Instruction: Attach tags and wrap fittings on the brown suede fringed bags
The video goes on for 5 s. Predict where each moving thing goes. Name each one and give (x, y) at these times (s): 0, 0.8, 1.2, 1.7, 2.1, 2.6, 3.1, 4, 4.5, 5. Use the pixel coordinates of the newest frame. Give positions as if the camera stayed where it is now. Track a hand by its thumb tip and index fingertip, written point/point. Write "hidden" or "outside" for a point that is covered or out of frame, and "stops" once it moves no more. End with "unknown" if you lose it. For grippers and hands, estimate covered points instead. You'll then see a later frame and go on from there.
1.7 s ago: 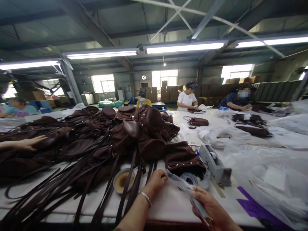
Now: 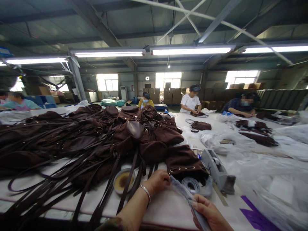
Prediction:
plastic-wrapped strap: (186, 194) (175, 198) (175, 196) (188, 208) (187, 211) (181, 204) (178, 207) (170, 194) (169, 192) (170, 190)
left hand: (168, 186)/(171, 186) (167, 175)/(166, 180) (164, 172)/(165, 175) (179, 208)/(180, 213) (183, 217)/(185, 212) (177, 218)/(183, 217) (175, 203)/(176, 204) (168, 201)/(169, 202) (168, 198)/(172, 199) (170, 201)/(173, 199)
right hand: (193, 202)/(196, 208) outside/(185, 224) (191, 229)/(186, 223) (200, 208)/(197, 206) (191, 207)/(193, 219) (185, 206)/(184, 209) (182, 205)/(180, 209) (170, 193)/(170, 196) (171, 188)/(169, 187) (173, 188)/(171, 190)

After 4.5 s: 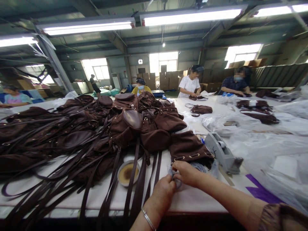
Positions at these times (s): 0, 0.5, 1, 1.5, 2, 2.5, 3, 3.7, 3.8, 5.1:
plastic-wrapped strap: (176, 179) (176, 177) (175, 180) (178, 178) (189, 184) (192, 187) (194, 184) (192, 187) (192, 187) hidden
left hand: (175, 186)/(179, 185) (178, 189)/(181, 187) (168, 180)/(175, 176) (174, 176)/(175, 177) (187, 191)/(186, 192) (186, 188)/(185, 190) (187, 186)/(187, 190) (194, 192)/(190, 190) (194, 194)/(190, 190) unknown
right hand: (177, 176)/(175, 174) (179, 174)/(177, 177) (177, 174)/(176, 176) (179, 174)/(176, 173) (192, 192)/(188, 193) (194, 194)/(191, 197) (195, 191)/(192, 192) (198, 192)/(194, 194) (198, 192)/(194, 194) (238, 180)/(237, 183)

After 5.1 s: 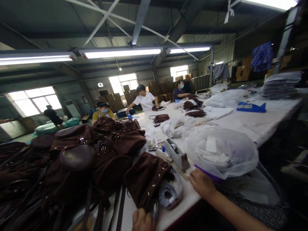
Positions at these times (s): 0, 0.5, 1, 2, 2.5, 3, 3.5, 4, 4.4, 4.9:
plastic-wrapped strap: hidden hidden (158, 211) (145, 198) (153, 207) (152, 214) (152, 221) (153, 223) (157, 222) (155, 221)
tan paper strip: (184, 175) (187, 180) (183, 173) (155, 206) (145, 202) (157, 215) (149, 211) hidden hidden hidden
right hand: (188, 177)/(189, 180) (197, 182)/(197, 185) (189, 177)/(191, 180) (158, 207)/(164, 216) (153, 209)/(157, 217) (162, 227)/(158, 211) (156, 214)/(156, 227) (155, 213)/(155, 215) (157, 210)/(157, 220) (156, 223)/(160, 224)

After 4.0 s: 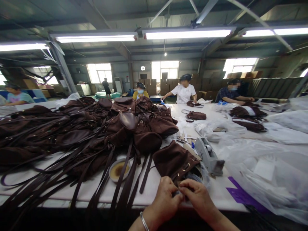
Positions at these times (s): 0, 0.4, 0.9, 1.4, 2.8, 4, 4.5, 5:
right hand: (181, 187)/(180, 188) (184, 186)/(183, 192) (179, 194)/(183, 197) (186, 193)/(183, 195) (186, 200)/(179, 193) unknown

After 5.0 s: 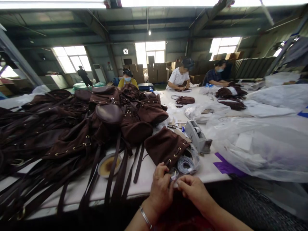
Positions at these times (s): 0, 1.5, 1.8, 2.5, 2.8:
plastic-wrapped strap: (173, 180) (175, 175) (175, 174) (169, 165) (177, 182)
left hand: (171, 182)/(173, 182) (171, 177)/(176, 173) (171, 174)/(175, 176) (163, 168)/(169, 171) (167, 180)/(167, 179)
right hand: (178, 180)/(181, 187) (176, 176)/(179, 180) (176, 174)/(178, 177) (167, 169)/(167, 172) (187, 165)/(184, 163)

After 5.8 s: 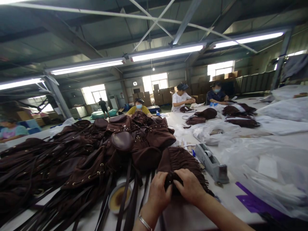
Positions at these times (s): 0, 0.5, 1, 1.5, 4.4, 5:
brown suede fringed bag: (182, 170) (181, 169) (182, 171) (181, 170) (184, 179) (183, 180)
left hand: (168, 185)/(171, 177) (171, 177)/(179, 173) (172, 175)/(173, 157) (167, 190)/(171, 179) (192, 203)/(195, 216) (180, 196)/(189, 207)
right hand: (178, 180)/(174, 175) (191, 199)/(181, 196) (192, 202)/(182, 197) (187, 187)/(185, 190) (185, 219)/(186, 224) (197, 206)/(198, 221)

